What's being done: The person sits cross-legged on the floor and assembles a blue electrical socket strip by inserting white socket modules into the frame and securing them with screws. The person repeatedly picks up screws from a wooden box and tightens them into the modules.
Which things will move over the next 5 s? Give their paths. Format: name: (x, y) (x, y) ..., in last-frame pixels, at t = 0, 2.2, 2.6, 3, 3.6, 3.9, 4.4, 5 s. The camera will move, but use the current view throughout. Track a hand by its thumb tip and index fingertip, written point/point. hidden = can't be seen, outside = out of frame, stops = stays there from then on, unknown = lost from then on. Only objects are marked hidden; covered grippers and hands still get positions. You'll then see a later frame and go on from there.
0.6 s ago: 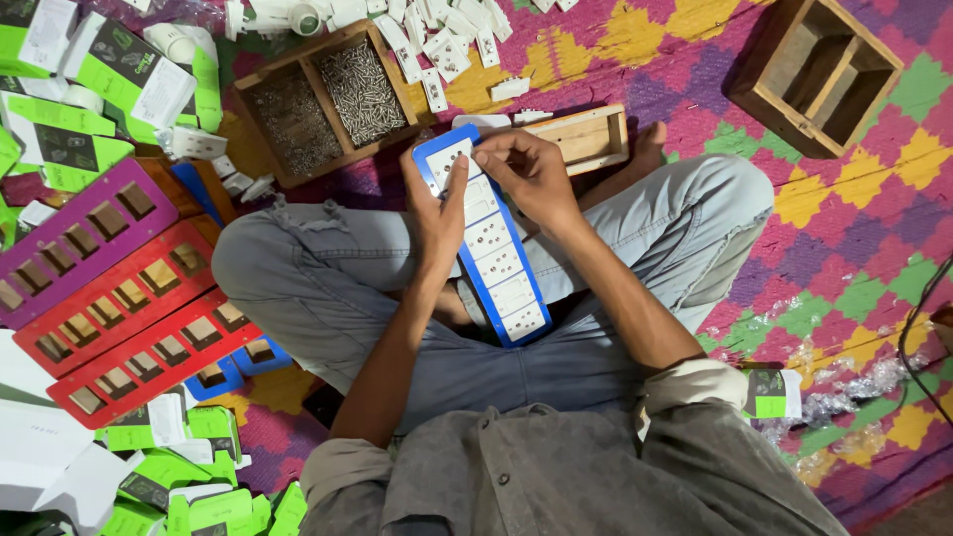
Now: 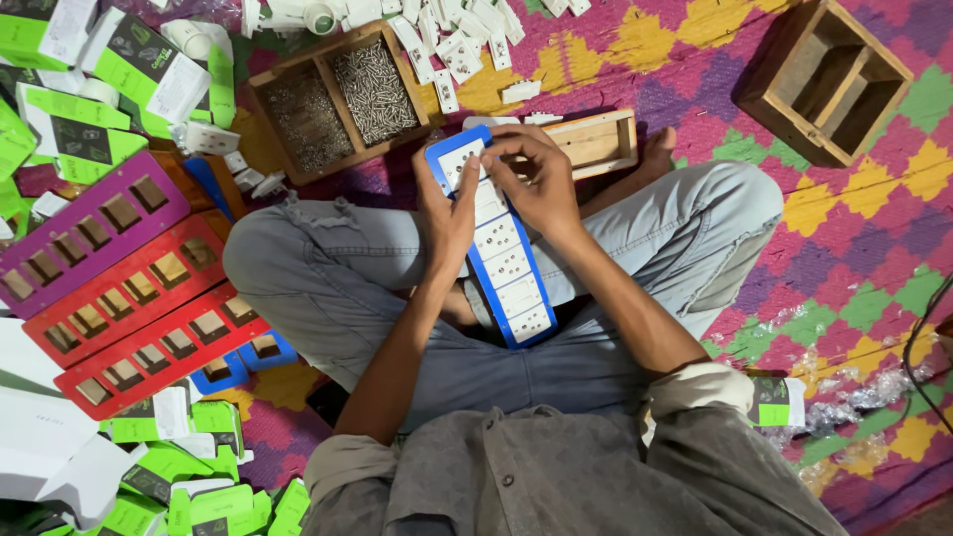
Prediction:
blue socket strip with white modules: (493, 240) (452, 253) (466, 252) (472, 261) (479, 287) (476, 251) (440, 118) (430, 116)
left hand: (472, 162)/(445, 141) (445, 179)/(486, 173) (464, 183)/(489, 157) (483, 187)/(523, 177) (514, 198)/(557, 208) (468, 183)/(545, 201) (460, 189)/(495, 164) (431, 189)/(480, 166)

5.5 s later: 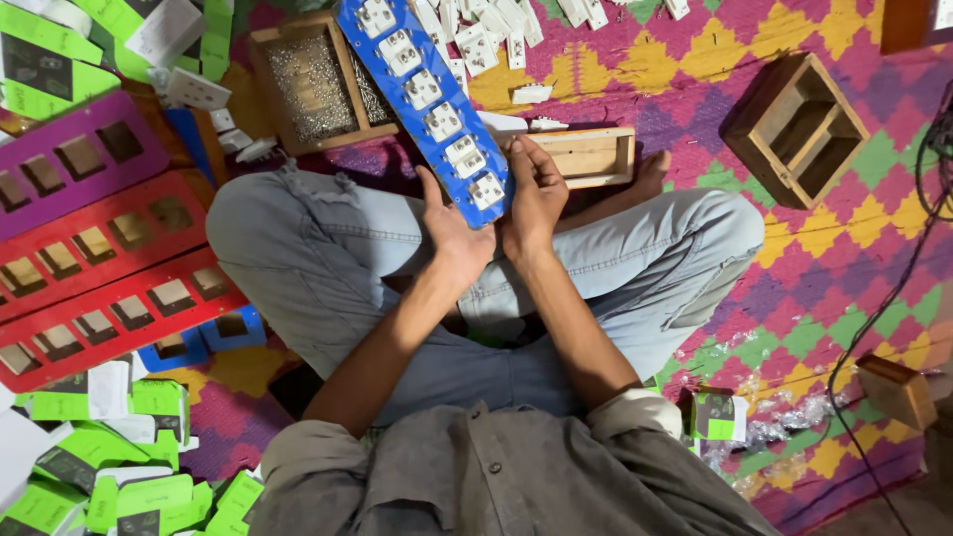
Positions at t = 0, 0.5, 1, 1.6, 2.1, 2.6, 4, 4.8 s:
right hand: (520, 147)/(516, 139) (532, 176)/(531, 166) (514, 185)/(511, 171) (508, 187)/(506, 174) (507, 186)/(508, 170) (508, 190)/(504, 174) (500, 215)/(523, 186) (497, 214)/(514, 181)

